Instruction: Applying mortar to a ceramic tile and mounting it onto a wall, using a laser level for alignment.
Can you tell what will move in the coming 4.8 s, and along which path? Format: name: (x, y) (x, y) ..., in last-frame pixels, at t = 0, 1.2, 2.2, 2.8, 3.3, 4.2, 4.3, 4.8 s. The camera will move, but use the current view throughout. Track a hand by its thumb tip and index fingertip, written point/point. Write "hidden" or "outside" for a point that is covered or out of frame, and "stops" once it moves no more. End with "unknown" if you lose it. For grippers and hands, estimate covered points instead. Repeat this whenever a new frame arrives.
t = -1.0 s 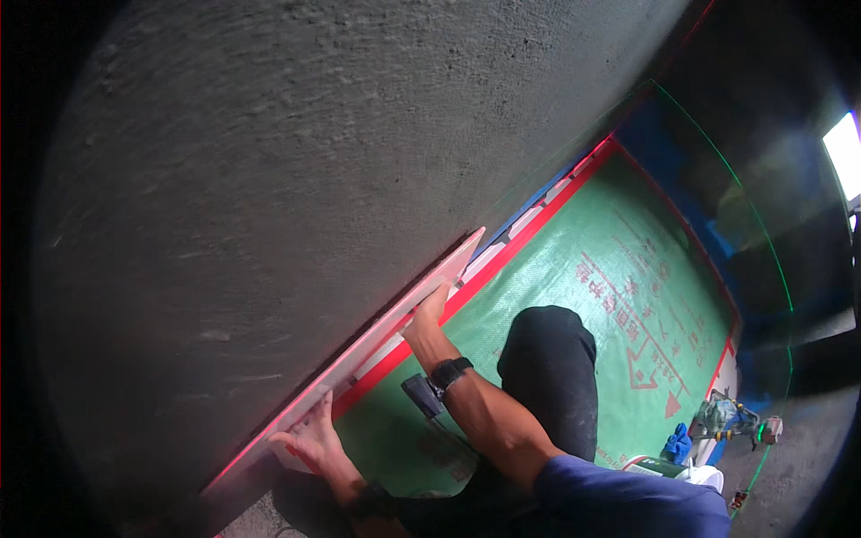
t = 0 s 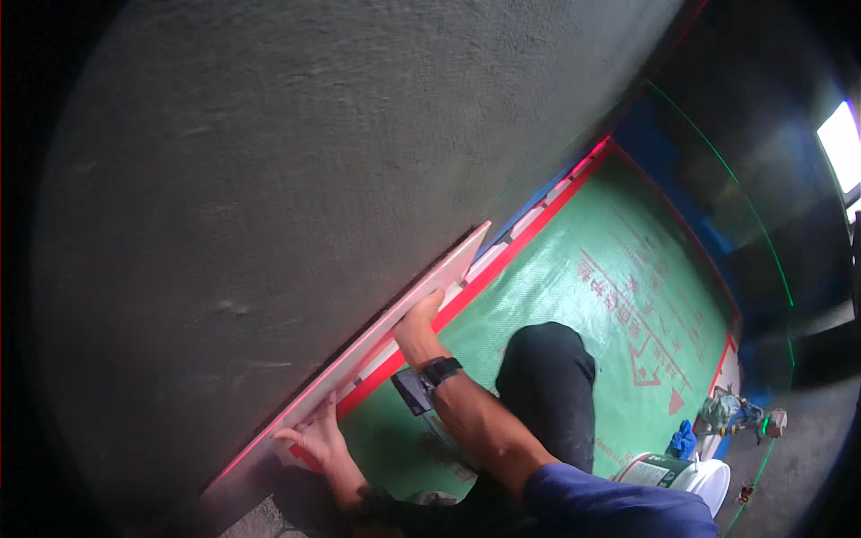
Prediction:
large white ceramic tile: (358, 359) (542, 295) (566, 284) (520, 263) (410, 260) (514, 244) (536, 258) (528, 284)
left hand: (272, 437)/(285, 393) (510, 276)/(456, 270) (472, 244)/(457, 246) (363, 231)/(358, 225) (255, 278)/(258, 274) (362, 232)/(354, 224) (388, 224)/(383, 215) (463, 329)/(454, 311)
right hand: (435, 285)/(416, 271) (543, 344)/(554, 337) (598, 338)/(604, 328) (630, 295)/(630, 298) (579, 249)/(581, 245) (684, 277)/(693, 273) (666, 301)/(670, 297) (539, 429)/(546, 419)

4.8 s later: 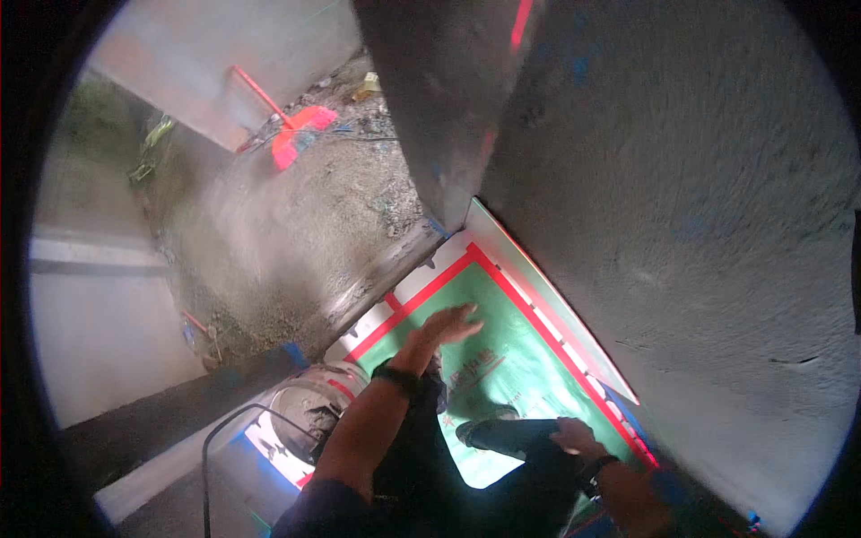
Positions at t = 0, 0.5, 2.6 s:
left hand: (476, 327)/(467, 309) (426, 416)/(415, 402) (424, 432)/(418, 428)
right hand: (548, 429)/(555, 419) (507, 443)/(517, 422) (498, 439)/(518, 415)

